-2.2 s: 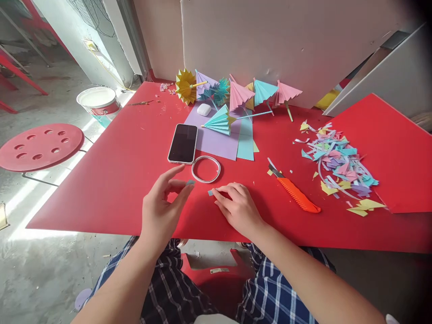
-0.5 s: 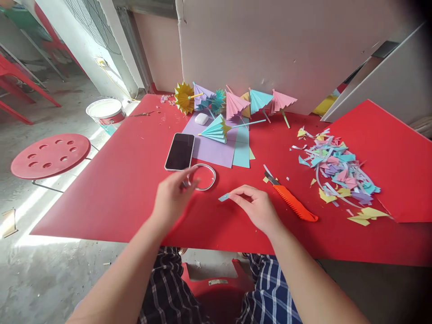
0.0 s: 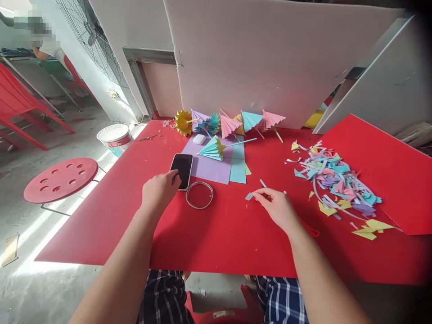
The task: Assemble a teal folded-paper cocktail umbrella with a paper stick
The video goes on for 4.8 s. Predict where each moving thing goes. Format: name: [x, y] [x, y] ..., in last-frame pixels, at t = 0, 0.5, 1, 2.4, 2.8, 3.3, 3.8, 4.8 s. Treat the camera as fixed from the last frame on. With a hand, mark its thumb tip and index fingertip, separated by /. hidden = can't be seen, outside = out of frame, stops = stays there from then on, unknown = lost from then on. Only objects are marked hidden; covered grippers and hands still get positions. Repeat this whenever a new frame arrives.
teal adhesive paper strip: hidden hidden hidden [236, 182] [250, 182] [256, 190] [261, 179] [265, 182]
small teal paper offcut: [249, 196] [278, 182] [278, 182] [278, 182] hidden hidden hidden hidden
left hand: [177, 179]/[178, 177] [168, 167]/[172, 165] [178, 176]/[184, 175] [238, 178]/[236, 172] [243, 184]/[243, 176] [250, 188]/[248, 195] [196, 177]/[201, 167] [173, 198]/[177, 179]

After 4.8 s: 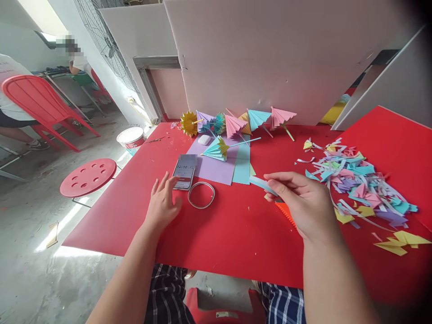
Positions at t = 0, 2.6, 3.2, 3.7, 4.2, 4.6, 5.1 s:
teal adhesive paper strip: [262, 184] [244, 187] [240, 190] [251, 186] [254, 185] [260, 189] [259, 191]
right hand: [268, 178]/[266, 176] [255, 189]/[252, 186] [253, 191]/[249, 187] [264, 189]/[262, 185] [262, 189]/[259, 182] [266, 191]/[257, 188] [267, 196]/[259, 188]

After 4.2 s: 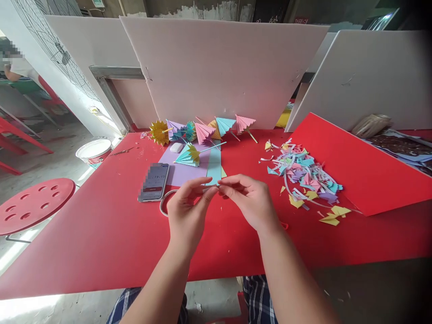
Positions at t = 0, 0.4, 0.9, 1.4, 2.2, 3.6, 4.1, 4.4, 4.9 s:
teal adhesive paper strip: [213, 184] [218, 187] [216, 189] [223, 194] [228, 190] [221, 185] [213, 192] [205, 190] [206, 186]
left hand: [216, 189]/[210, 181] [208, 191]/[214, 188] [207, 193]/[216, 196] [212, 197]/[222, 199] [208, 197]/[224, 191] [146, 181]/[158, 168] [138, 175]/[146, 159] [190, 186]/[192, 180] [201, 185]/[207, 187]
right hand: [220, 187]/[218, 181] [223, 188]/[216, 187] [223, 192]/[215, 187] [230, 195]/[224, 190] [235, 188]/[230, 186] [228, 182]/[228, 183] [218, 188]/[220, 188] [211, 188]/[213, 188] [208, 184]/[208, 183]

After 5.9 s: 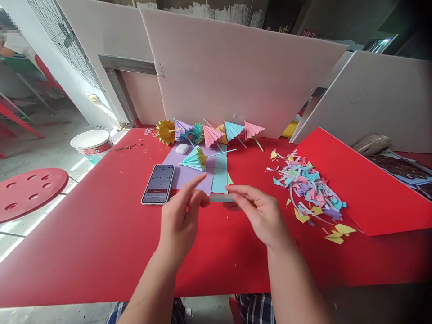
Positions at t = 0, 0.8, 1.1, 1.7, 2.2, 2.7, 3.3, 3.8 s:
teal adhesive paper strip: [221, 198] [221, 200] [222, 200] [227, 190] [223, 192] [222, 194] [227, 198] [227, 199]
left hand: [196, 192]/[201, 174] [214, 201]/[217, 186] [213, 199]/[218, 187] [215, 193]/[215, 191] [213, 191]/[213, 196] [217, 199]/[218, 201] [221, 206]/[226, 207] [222, 206]/[227, 210]
right hand: [237, 194]/[228, 187] [226, 200]/[220, 197] [229, 198]/[219, 196] [239, 188]/[234, 185] [234, 191]/[229, 187] [233, 200]/[223, 198] [232, 201]/[225, 201] [233, 202]/[227, 202]

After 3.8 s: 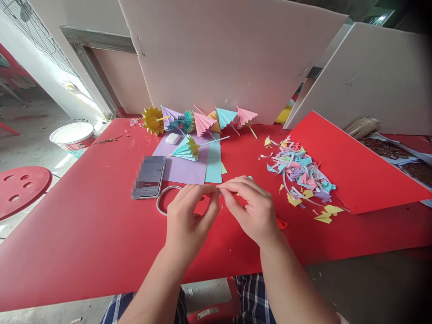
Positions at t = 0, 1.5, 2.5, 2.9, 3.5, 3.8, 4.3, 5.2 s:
teal adhesive paper strip: [218, 188] [221, 189] [204, 180] [199, 178] [194, 176] [193, 176] [192, 174] [188, 174]
white tape backing strip: hidden hidden [227, 179] [227, 178] [227, 176] [228, 175] [234, 171] [270, 167]
left hand: [213, 195]/[218, 199] [216, 196]/[221, 200] [195, 178]/[195, 185] [190, 176]/[189, 182] [184, 175]/[184, 181] [182, 174]/[184, 180] [181, 175]/[182, 180] [178, 175]/[177, 179]
right hand: [225, 190]/[218, 191] [229, 187]/[225, 194] [239, 179]/[238, 181] [239, 178]/[238, 180] [240, 177]/[239, 178] [240, 177]/[239, 177] [247, 172]/[245, 174] [266, 170]/[266, 172]

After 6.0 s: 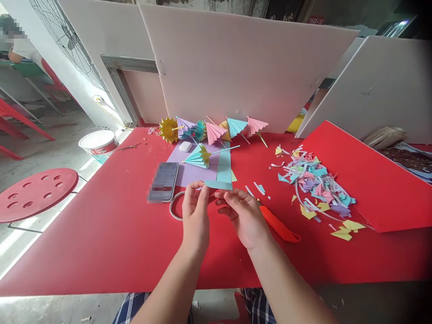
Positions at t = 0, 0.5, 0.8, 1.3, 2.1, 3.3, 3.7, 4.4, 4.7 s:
teal folded-paper umbrella with stick: [200, 157] [200, 157] [200, 157] [200, 157] [200, 157] [202, 183] [207, 194] [229, 209] [217, 203]
teal adhesive paper strip: [218, 185] [223, 186] [224, 187] [242, 177] [223, 136] [229, 138] [240, 115] [257, 191] [258, 180]
left hand: [208, 186]/[208, 190] [213, 187]/[213, 191] [213, 187]/[214, 190] [203, 183]/[203, 189] [208, 193]/[210, 198] [202, 202]/[180, 162] [213, 209]/[204, 178] [226, 225]/[238, 223] [240, 224]/[237, 203]
right hand: [225, 192]/[221, 193] [226, 190]/[222, 193] [228, 190]/[224, 193] [245, 181]/[243, 184] [226, 138]/[225, 141] [237, 141]/[235, 138] [252, 117]/[242, 124] [259, 192]/[253, 193] [262, 183]/[259, 184]

